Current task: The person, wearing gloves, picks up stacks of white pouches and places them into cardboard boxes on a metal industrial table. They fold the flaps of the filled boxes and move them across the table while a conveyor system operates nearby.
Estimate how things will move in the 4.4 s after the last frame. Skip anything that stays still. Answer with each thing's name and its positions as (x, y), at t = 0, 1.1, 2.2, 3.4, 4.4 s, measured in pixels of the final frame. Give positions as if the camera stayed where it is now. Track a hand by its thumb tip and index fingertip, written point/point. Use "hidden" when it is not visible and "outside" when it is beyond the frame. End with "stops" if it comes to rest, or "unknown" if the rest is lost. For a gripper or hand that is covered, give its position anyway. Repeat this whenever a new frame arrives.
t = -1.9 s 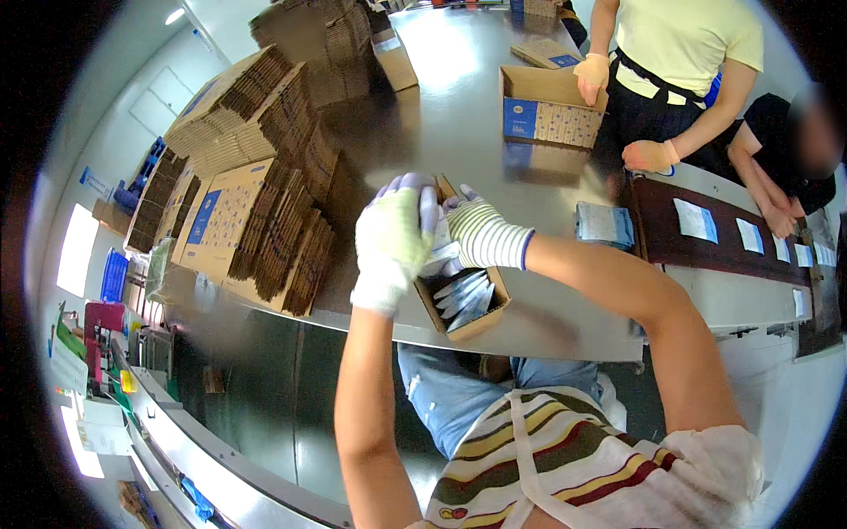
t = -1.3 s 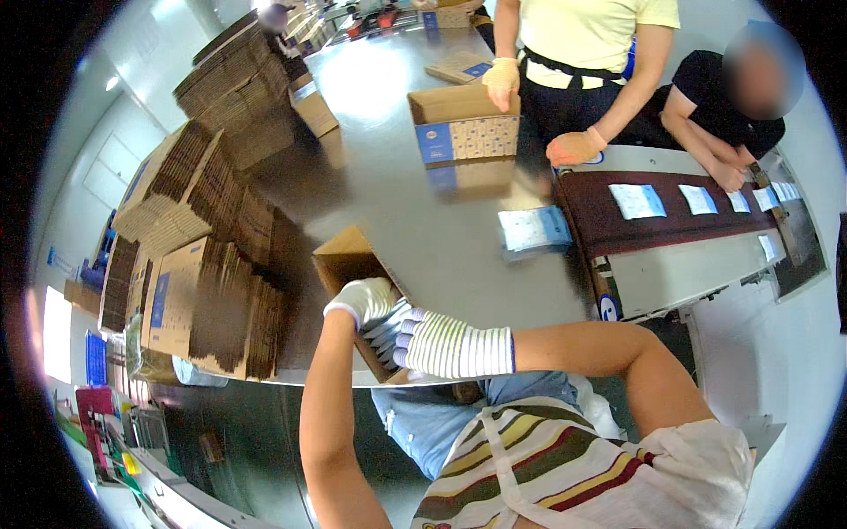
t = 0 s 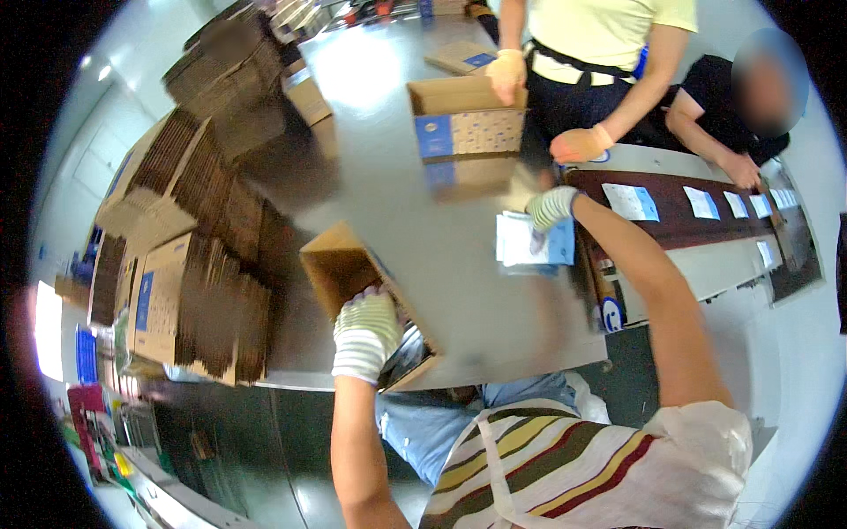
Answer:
brown cardboard box with blue label: (367, 304) (396, 286) (364, 28) stops
brown cardboard box with blue label: (159, 299) (159, 299) (149, 311) (378, 349) (361, 288)
stack of white and blue pouches: (535, 241) (358, 264) hidden hidden hidden
left hand: (399, 313)/(382, 298) (426, 300)/(407, 288) (203, 267)/(188, 229) (290, 412)/(273, 395) (290, 311)/(279, 274)
right hand: (544, 250)/(539, 225) (365, 258)/(357, 182) (416, 295)/(411, 266) (477, 209)/(456, 205) (382, 244)/(399, 223)

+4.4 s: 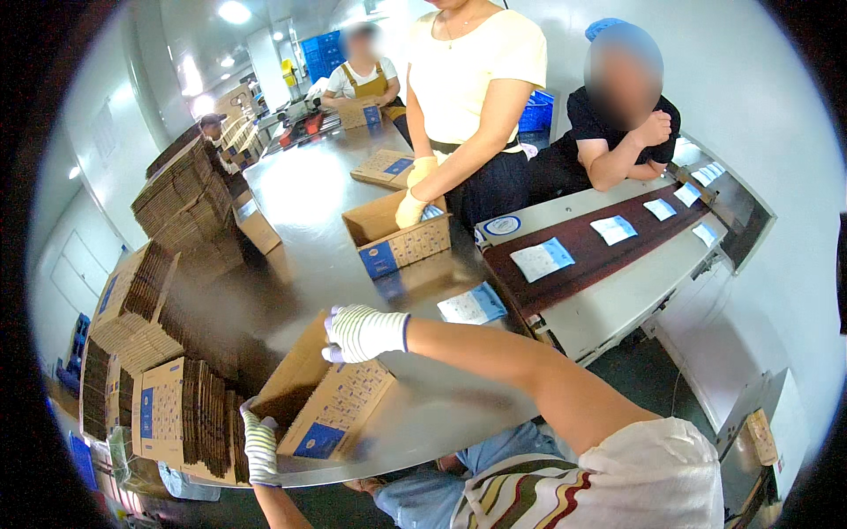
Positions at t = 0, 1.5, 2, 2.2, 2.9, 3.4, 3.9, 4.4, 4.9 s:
brown cardboard box with blue label: (322, 394) (290, 342) (349, 413) (356, 401) (331, 392) stops
left hand: (272, 425)/(255, 395) (286, 397)/(274, 387) (378, 498)/(382, 491) (311, 486)/(275, 453) (375, 452)/(342, 409) (386, 438)/(341, 408) (385, 438)/(344, 409) (384, 439)/(346, 408) (383, 439)/(349, 404)
right hand: (329, 356)/(340, 338) (335, 355)/(347, 307) (337, 437)/(330, 428) (365, 450)/(339, 424) (385, 431)/(375, 404) stops

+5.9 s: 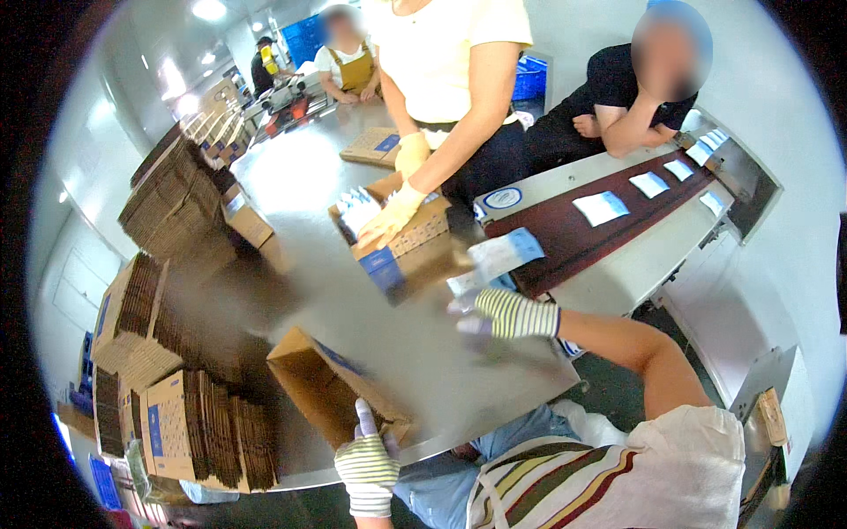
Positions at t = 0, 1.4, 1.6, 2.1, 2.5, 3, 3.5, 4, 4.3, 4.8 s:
stack of white and blue pouches: (476, 280) (476, 280) (476, 280) (464, 316) (367, 350) (316, 424) (351, 431) hidden hidden hidden
left hand: (388, 437)/(354, 401) (391, 438)/(355, 403) (391, 437)/(355, 402) (389, 435)/(357, 403) (394, 434)/(369, 402) (338, 414)/(325, 396) (365, 408)/(360, 407) (362, 415)/(352, 415) stops
right hand: (466, 324)/(458, 307) (580, 221)/(567, 210) (552, 240)/(541, 226) (484, 326)/(482, 300) (405, 370)/(385, 344) (371, 420)/(341, 390) (387, 445)/(380, 435) (403, 438)/(386, 417) (489, 282)/(484, 268) (529, 238)/(513, 233)

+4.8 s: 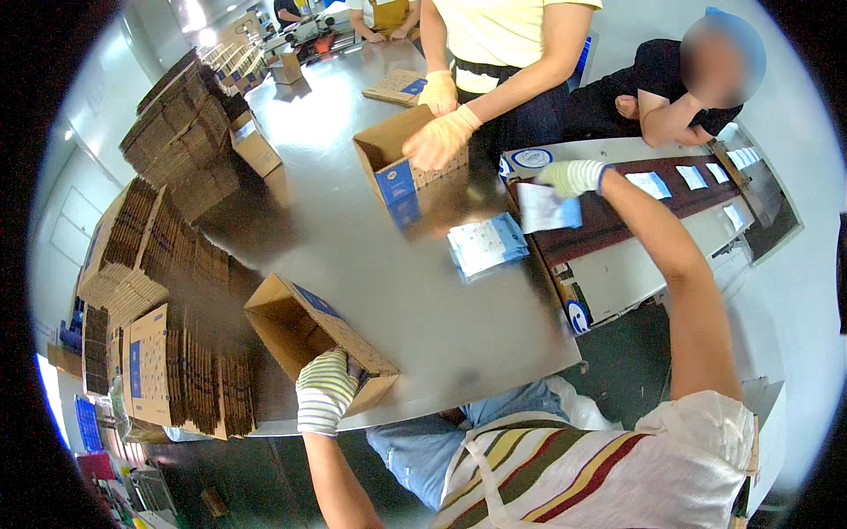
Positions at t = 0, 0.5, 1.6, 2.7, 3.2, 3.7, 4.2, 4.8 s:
stack of white and blue pouches: (487, 245) (478, 303) (344, 363) (348, 377) (348, 377) (348, 377) (348, 377) hidden
stack of white and blue pouches: hidden hidden (483, 247) (483, 247) (483, 247) (471, 307) (268, 327) (292, 330)
left hand: (353, 362)/(342, 365) (360, 357)/(347, 360) (328, 318)/(322, 319) (342, 347)/(328, 335) (345, 350)/(329, 336) (352, 340)/(333, 329) (357, 331)/(335, 324) (366, 343)/(361, 331)
right hand: (556, 203)/(540, 195) (498, 315)/(476, 277) (353, 391)/(327, 346) (610, 179)/(600, 166) (515, 217)/(499, 203) (492, 312)/(478, 274) (291, 329)/(274, 283) (384, 426)/(349, 410)

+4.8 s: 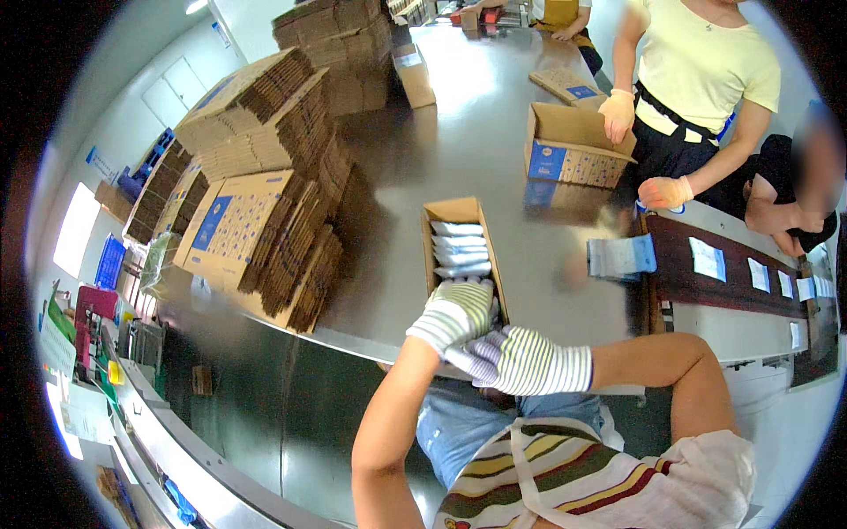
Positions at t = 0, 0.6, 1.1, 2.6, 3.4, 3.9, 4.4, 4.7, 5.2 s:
brown cardboard box with blue label: (463, 264) (593, 27) (593, 27) (593, 27) (593, 27) (593, 27) (593, 27) (593, 27) hidden
brown cardboard box with blue label: (232, 226) (232, 226) (216, 240) (478, 289) (485, 272) (481, 262) (475, 291) (473, 274) (450, 264)
left hand: (487, 296)/(483, 284) (300, 237)/(296, 200) (283, 203)/(287, 183) (402, 299)/(378, 267) (499, 309)/(477, 270) (482, 326)/(468, 306) (382, 359)/(365, 328) (456, 365)/(447, 338) (479, 344)/(454, 331)
right hand: (478, 379)/(454, 351) (458, 275)/(456, 230) (471, 320)/(472, 287) (517, 278)/(548, 279) (511, 258)/(509, 237) (481, 287)/(498, 233) (476, 337)/(468, 304) (462, 297)/(479, 287) (461, 324)/(451, 298)

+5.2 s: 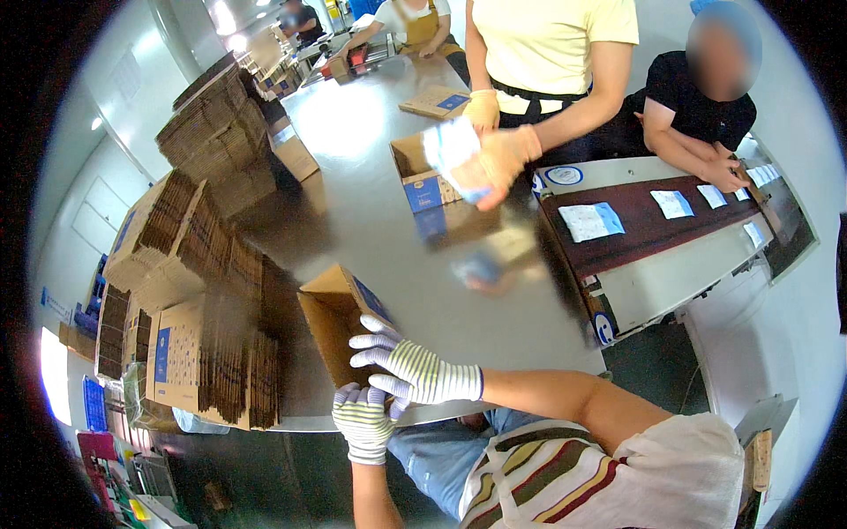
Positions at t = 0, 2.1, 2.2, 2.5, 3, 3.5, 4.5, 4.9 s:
right hand: (378, 381)/(360, 362) (381, 375)/(364, 362) (380, 375)/(364, 362) (380, 376)/(366, 363) (381, 377)/(364, 362) (382, 376)/(365, 363) (474, 313)/(466, 288) (651, 199)/(648, 191)

